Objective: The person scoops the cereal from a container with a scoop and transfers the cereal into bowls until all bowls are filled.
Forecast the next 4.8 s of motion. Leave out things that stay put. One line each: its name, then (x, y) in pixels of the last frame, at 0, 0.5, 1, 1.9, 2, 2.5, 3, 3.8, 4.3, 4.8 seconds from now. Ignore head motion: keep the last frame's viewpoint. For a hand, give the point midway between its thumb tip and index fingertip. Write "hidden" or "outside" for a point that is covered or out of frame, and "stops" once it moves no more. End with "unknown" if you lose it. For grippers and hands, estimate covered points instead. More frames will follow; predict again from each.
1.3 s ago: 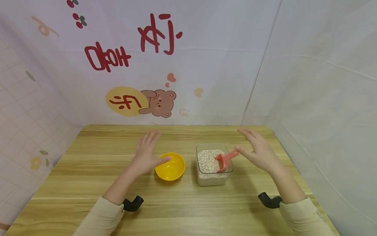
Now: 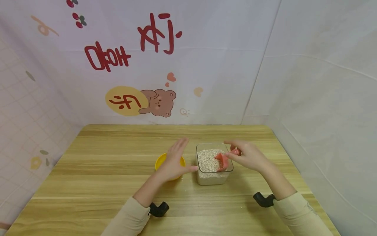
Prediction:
left hand: (194, 153) (200, 155) (204, 157) unknown
right hand: (225, 149) (224, 151) (227, 154) (229, 161) (229, 161) (229, 162) (229, 160) (224, 159) stops

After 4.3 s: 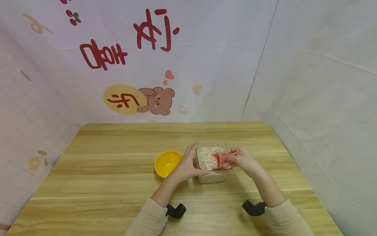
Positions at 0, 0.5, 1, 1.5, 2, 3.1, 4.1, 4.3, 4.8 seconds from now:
pink plastic scoop: (221, 159) (221, 157) (221, 156) (222, 156) (224, 155) (225, 153) (217, 151) (215, 151) (207, 151)
right hand: (223, 158) (225, 156) (226, 154) (228, 154) (231, 155) (234, 153) (226, 151) (223, 151) (215, 151)

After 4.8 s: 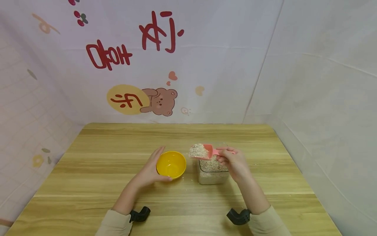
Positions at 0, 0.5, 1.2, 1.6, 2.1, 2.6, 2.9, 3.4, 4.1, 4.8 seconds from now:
pink plastic scoop: (209, 152) (202, 152) (195, 152) (192, 153) (188, 154) (186, 156) (185, 156) (185, 156) (185, 157) (189, 155)
right hand: (218, 152) (210, 151) (202, 149) (199, 149) (194, 152) (192, 153) (190, 154) (189, 155) (191, 155) (196, 153)

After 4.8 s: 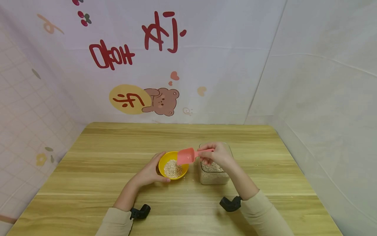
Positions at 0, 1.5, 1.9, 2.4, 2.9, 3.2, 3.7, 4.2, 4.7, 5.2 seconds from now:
pink plastic scoop: (190, 155) (215, 149) (222, 149) (226, 151) (228, 152) (227, 153) (224, 155) (222, 154) (216, 154) (214, 154)
left hand: (168, 166) (178, 159) (185, 158) (195, 156) unknown
right hand: (198, 154) (225, 149) (232, 149) (237, 151) (238, 151) (237, 152) (232, 153) (229, 153) (221, 153) (217, 153)

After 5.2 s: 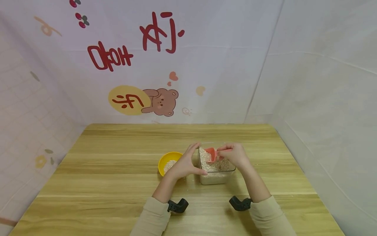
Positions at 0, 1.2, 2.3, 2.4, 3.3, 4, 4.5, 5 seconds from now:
pink plastic scoop: (214, 154) (220, 153) (222, 152) (222, 151) (218, 149) (208, 150) (201, 152) (197, 153)
right hand: (217, 153) (227, 151) (229, 150) (229, 150) (226, 148) (215, 149) (209, 150) (204, 151)

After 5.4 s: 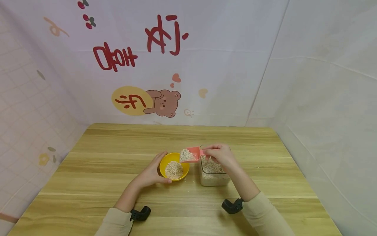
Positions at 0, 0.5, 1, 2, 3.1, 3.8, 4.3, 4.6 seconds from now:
pink plastic scoop: (196, 154) (194, 155) (191, 156) (189, 156) (191, 157) (196, 155) (204, 152) (210, 151)
right hand: (203, 152) (200, 153) (196, 153) (194, 154) (199, 155) (204, 153) (213, 151) (219, 150)

